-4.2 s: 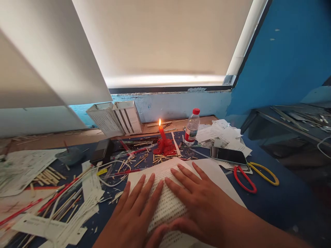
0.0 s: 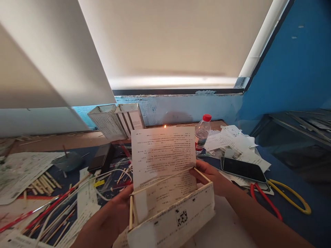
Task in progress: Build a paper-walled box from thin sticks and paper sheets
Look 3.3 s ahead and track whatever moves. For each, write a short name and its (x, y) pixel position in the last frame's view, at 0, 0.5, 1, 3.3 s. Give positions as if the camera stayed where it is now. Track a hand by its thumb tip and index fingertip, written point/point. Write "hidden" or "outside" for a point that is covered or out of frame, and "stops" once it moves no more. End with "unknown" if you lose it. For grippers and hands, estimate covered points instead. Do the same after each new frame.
printed paper sheet: (164, 165) (160, 167) (157, 167) (152, 154)
left hand: (129, 194)/(144, 181) (136, 188)/(142, 184) (127, 194)/(146, 183) (146, 195)/(146, 207)

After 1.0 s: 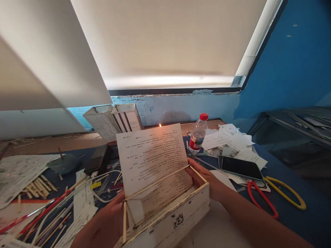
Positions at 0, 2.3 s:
printed paper sheet: (154, 167) (148, 154)
left hand: (123, 196)/(143, 184) (142, 196)/(143, 208)
right hand: (186, 169)/(178, 160) (190, 168)/(180, 166)

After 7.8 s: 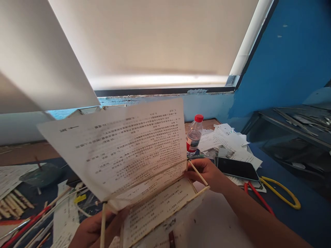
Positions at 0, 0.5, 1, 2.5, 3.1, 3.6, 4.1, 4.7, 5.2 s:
printed paper sheet: (132, 150) (138, 152) (146, 162) (146, 174) (143, 169) (145, 166) (146, 169) stops
stick-and-paper box frame: (155, 210) (154, 213) (158, 216) (153, 221) (153, 226) (155, 226) (158, 226) (160, 224) (160, 226)
right hand: (185, 176)/(180, 173) (185, 178)/(181, 176) (187, 193)/(186, 189) unknown

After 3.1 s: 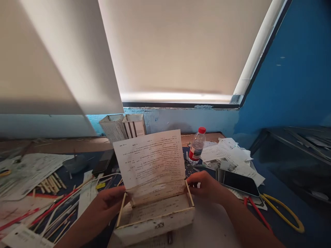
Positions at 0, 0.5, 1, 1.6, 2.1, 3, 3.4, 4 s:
printed paper sheet: (153, 165) (154, 163) (156, 165) (156, 165) (157, 166) (157, 165) (159, 165) (157, 171)
stick-and-paper box frame: (156, 212) (158, 213) (161, 212) (162, 211) (162, 212) stops
left hand: (133, 195)/(140, 184) (133, 195)/(140, 184) (136, 198)/(147, 182) (136, 198)/(146, 186) (133, 206)/(144, 185) (135, 200)/(145, 189) (131, 195)/(141, 183) (133, 192)/(139, 191)
right hand: (186, 190)/(182, 191) (187, 188)/(183, 187) (187, 186)/(185, 189) (188, 186)/(187, 188) (188, 186)/(188, 189) (188, 186)/(185, 187) (188, 186)/(185, 186) (188, 186)/(188, 189)

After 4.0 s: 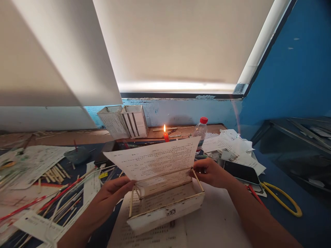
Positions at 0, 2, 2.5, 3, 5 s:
printed paper sheet: (158, 162) hidden hidden (139, 146) (144, 160)
stick-and-paper box frame: (165, 202) hidden hidden (141, 205) (141, 209)
thin reddish stick: hidden hidden hidden (186, 173) (198, 170)
right hand: (189, 176)/(189, 179) (181, 191)/(173, 190) (176, 209)/(170, 205) (192, 172)/(189, 172) (181, 192)/(174, 197)

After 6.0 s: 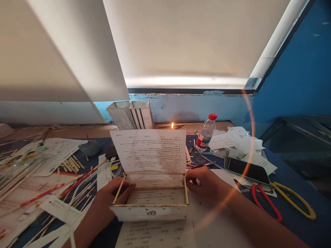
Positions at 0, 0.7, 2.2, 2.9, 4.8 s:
printed paper sheet: (152, 156) (152, 161) (151, 156) (150, 157) (147, 212)
left hand: (137, 186)/(133, 191) (129, 185)/(129, 183) (130, 186)/(131, 183) (131, 184)/(131, 182) (129, 193)/(128, 181)
right hand: (188, 185)/(187, 189) (189, 181)/(185, 185) (186, 177)/(184, 183) (185, 179)/(182, 183) (187, 175)/(180, 169)

